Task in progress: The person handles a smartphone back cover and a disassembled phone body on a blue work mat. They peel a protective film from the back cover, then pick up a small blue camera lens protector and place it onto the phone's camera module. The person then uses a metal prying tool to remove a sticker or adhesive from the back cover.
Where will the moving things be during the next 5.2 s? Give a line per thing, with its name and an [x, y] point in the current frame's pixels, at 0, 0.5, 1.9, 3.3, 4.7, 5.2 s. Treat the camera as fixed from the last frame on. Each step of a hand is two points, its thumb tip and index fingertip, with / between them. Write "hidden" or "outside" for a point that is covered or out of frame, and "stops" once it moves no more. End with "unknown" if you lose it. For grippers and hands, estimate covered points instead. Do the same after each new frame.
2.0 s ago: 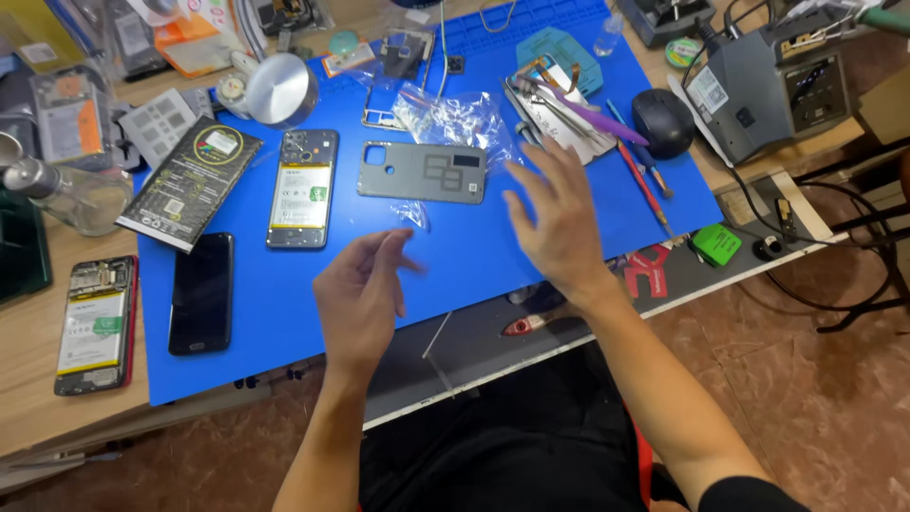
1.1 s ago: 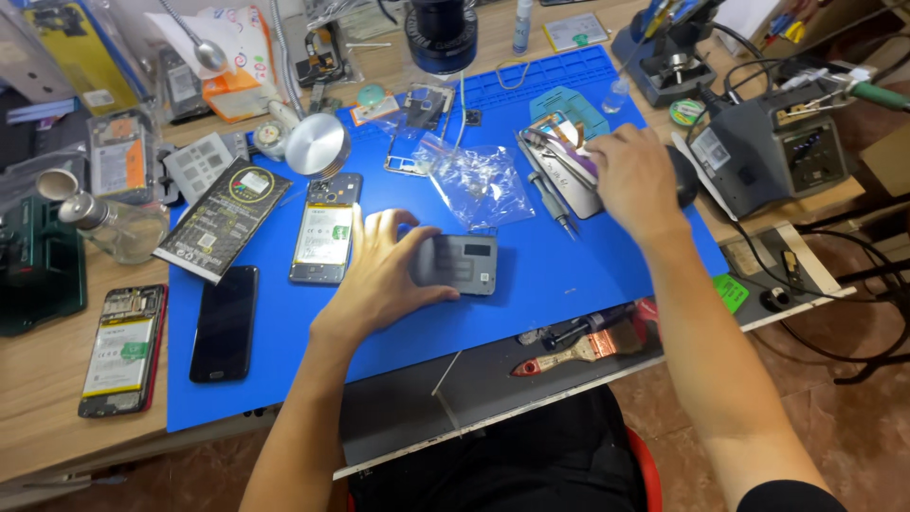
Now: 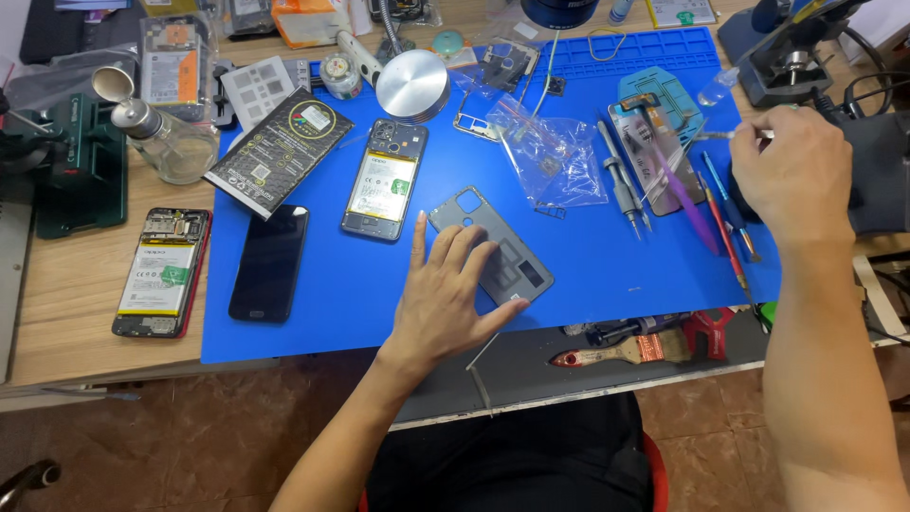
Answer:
flat metal prying tool: [722, 135] [551, 251] [535, 244] [482, 203] [491, 201] [491, 201]
right hand: [747, 127]/[751, 127] [573, 261]/[544, 245] [531, 242]/[533, 245] [487, 209]/[485, 201] [489, 204]/[490, 199] [483, 202]/[486, 197]

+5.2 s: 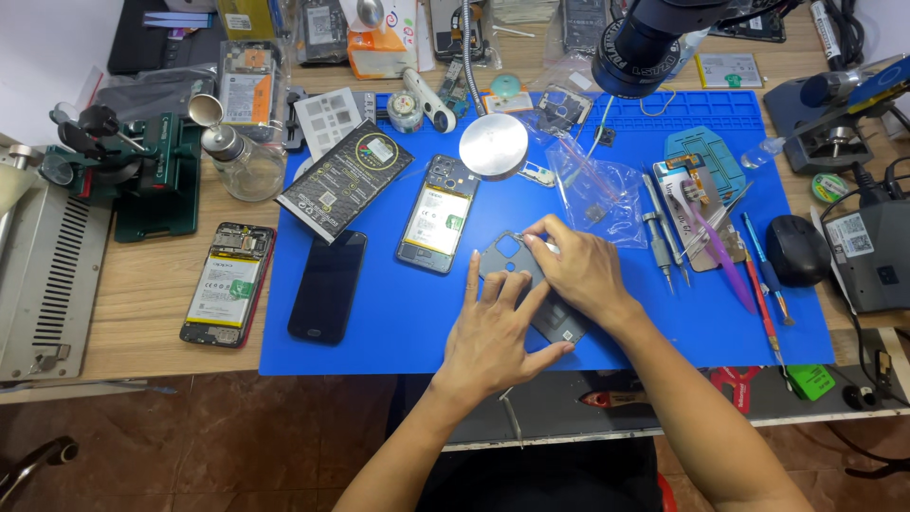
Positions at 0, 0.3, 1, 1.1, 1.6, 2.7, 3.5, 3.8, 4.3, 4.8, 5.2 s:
gray phone back cover: [533, 289] [533, 287] [532, 287] [533, 287] [538, 290] [541, 309] [508, 322] [418, 314] [444, 316] [477, 313] [506, 296]
flat metal prying tool: [537, 242] [539, 240] [539, 241] [527, 234] [572, 180] hidden [602, 254] [530, 298] [557, 291] [586, 284] [611, 277]
left hand: [572, 345]/[549, 282] [570, 343]/[547, 283] [571, 344]/[549, 281] [570, 345]/[548, 283] [570, 345]/[549, 279] [531, 280]/[509, 237] [511, 282]/[508, 243] [415, 263]/[404, 228] [444, 267]/[432, 229] [482, 270]/[485, 237] [535, 308]/[522, 252]
right hand: [530, 243]/[532, 237] [528, 242]/[530, 236] [530, 243]/[531, 237] [525, 236]/[524, 230] [555, 216]/[552, 207] [549, 229]/[541, 257] [582, 244]/[569, 273] [513, 306]/[527, 295] [520, 254]/[506, 223] [601, 366]/[567, 352] [613, 291]/[598, 274]

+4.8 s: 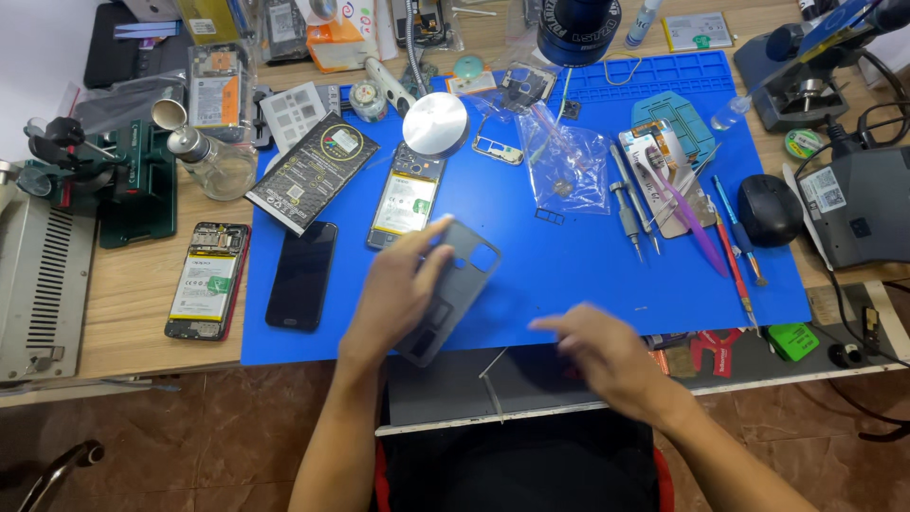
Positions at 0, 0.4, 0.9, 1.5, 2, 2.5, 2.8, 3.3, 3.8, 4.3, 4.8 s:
gray phone back cover: [445, 292] [477, 275] [478, 280] [477, 281] [477, 281] [475, 280] [480, 281] [459, 268] [459, 275] stops
flat metal prying tool: [548, 260] [575, 250] [538, 258] [534, 256] [527, 252] [515, 242] [532, 243] [572, 290] stops
small black rectangular frame: [550, 216] [550, 216] [550, 216] [550, 216] [550, 216] [550, 216] [550, 216] [550, 216] [546, 222] [539, 217] [529, 211]
left hand: [448, 250]/[451, 217] [508, 285]/[492, 231] [515, 295]/[504, 251] [515, 296]/[508, 252] [514, 296]/[507, 250] [514, 297]/[507, 251] [512, 297]/[502, 253] [502, 245]/[495, 221] [413, 180]/[395, 153] [429, 199]/[373, 174] [445, 203]/[374, 175]
right hand: [571, 338]/[535, 325] [577, 263]/[562, 247] [538, 266]/[535, 260] [531, 264]/[542, 270] [527, 258]/[540, 264] [515, 245]/[527, 250] [531, 246]/[534, 245] [558, 224]/[562, 220] [555, 227]/[554, 217] [515, 221]/[511, 213] [524, 219]/[524, 185]

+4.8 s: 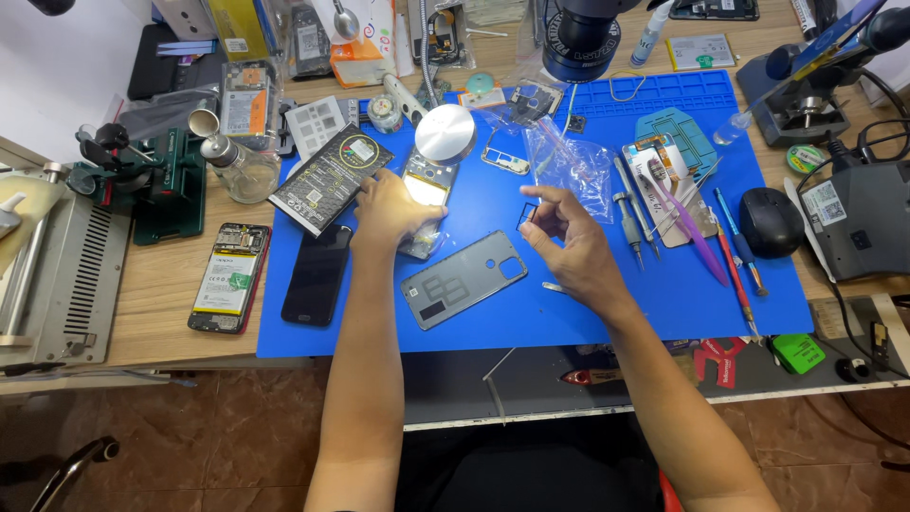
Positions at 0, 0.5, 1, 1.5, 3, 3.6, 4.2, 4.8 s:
gray phone body with exposed battery: [425, 203] [423, 214] [430, 230] [429, 232] [421, 237] [424, 237] [425, 249] [421, 249]
small black rectangular frame: [528, 216] [500, 194] [473, 187] [472, 193] [467, 198] [469, 200] [465, 213] hidden
left hand: [451, 211]/[385, 186] [425, 202]/[413, 176] [436, 217]/[428, 186] [443, 220]/[417, 175] [431, 222]/[405, 180] [436, 225]/[407, 176] [437, 234]/[413, 188] [432, 234]/[406, 192]
right hand: [525, 226]/[525, 194] [512, 191]/[514, 186] [483, 186]/[489, 186] [483, 190]/[489, 189] [481, 191]/[483, 192] [480, 194]/[481, 195] [476, 205]/[474, 196] [520, 213]/[527, 201]

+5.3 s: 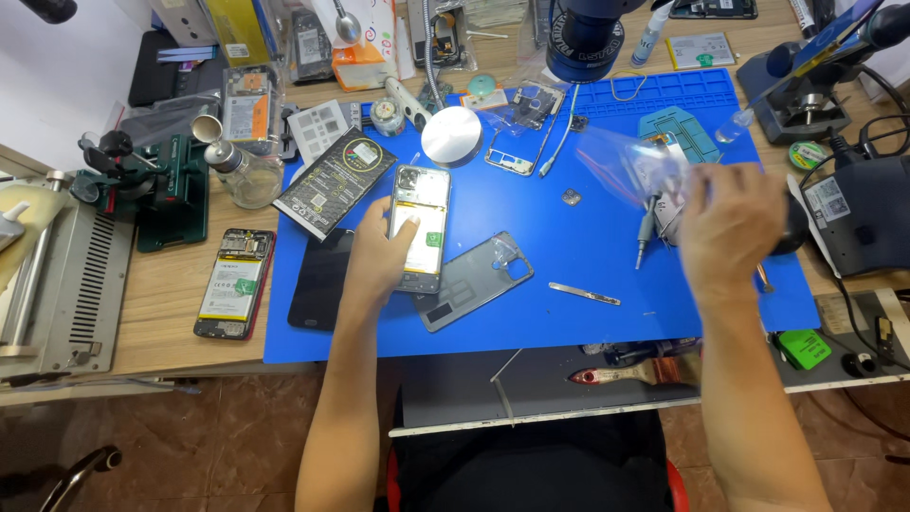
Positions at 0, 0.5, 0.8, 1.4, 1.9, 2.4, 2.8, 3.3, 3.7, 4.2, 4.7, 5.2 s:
gray phone back cover: [473, 282] [476, 281] [488, 190] [492, 166] stops
gray phone body with exposed battery: [419, 229] [414, 239] [403, 261] [415, 273] [386, 262] [466, 273] [492, 267] [490, 267] [488, 275] stops
clear zip bag of parts: [637, 168] [645, 234] [645, 234] [645, 234] [645, 234] [658, 219] [638, 224] stops
small square camera lens cover: [572, 196] [572, 196] [572, 196] [572, 196] [572, 196] [572, 196] [571, 196] [572, 193] [545, 206] [521, 229] [458, 220] [426, 217]
tiny clear plastic pouch: [503, 255] [505, 261] [532, 220] [576, 153] stops
left hand: [415, 220]/[405, 200] [408, 231]/[390, 215] [394, 256]/[378, 238] [412, 277]/[381, 265] [378, 271]/[356, 256] [473, 274]/[444, 264] [502, 284]/[463, 277] [493, 301]/[443, 290] [472, 323]/[475, 305] [481, 247]/[486, 225] [452, 229]/[455, 206] [439, 233]/[425, 210]
right hand: [690, 166]/[707, 175] [495, 298]/[493, 238] [505, 222]/[517, 174] [497, 272]/[506, 222] [490, 484]/[474, 471] [613, 244]/[613, 243] [570, 204]/[568, 187] [565, 202]/[568, 188] [552, 208]/[543, 190] [537, 223]/[530, 215] [485, 199]/[479, 204] [444, 222]/[439, 216]

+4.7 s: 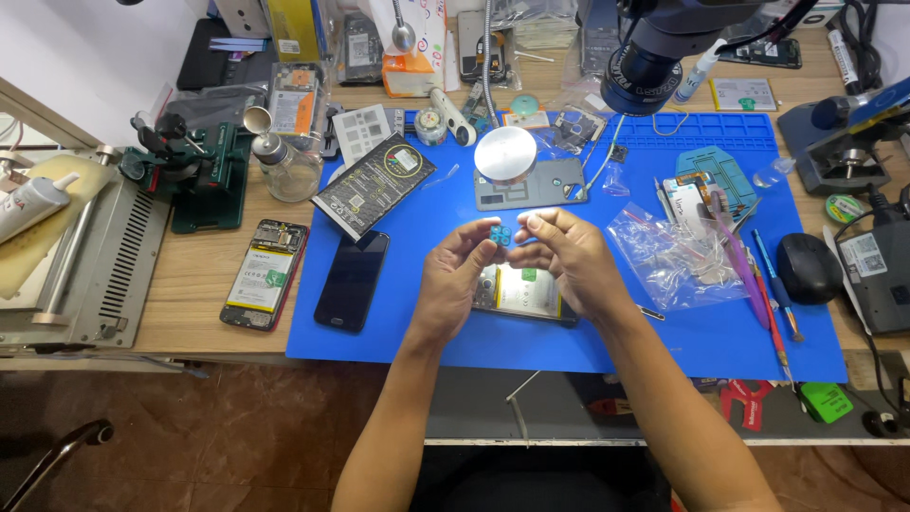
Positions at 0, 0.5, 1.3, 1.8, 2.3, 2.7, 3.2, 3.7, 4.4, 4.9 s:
small square camera lens cover: [500, 235] [470, 229] [473, 234] [471, 233] [470, 239] stops
left hand: [491, 243]/[496, 221] [477, 245]/[465, 221] [480, 250]/[468, 227] [480, 249]/[453, 214] [478, 249]/[466, 225] stops
right hand: [529, 217]/[520, 221] [486, 235]/[483, 229] [484, 238]/[479, 236] [486, 229]/[481, 227] [476, 244]/[473, 240] [475, 247]/[474, 245] [478, 248]/[478, 247] [482, 243]/[485, 246] [478, 248]/[478, 235] [489, 238]/[487, 238]

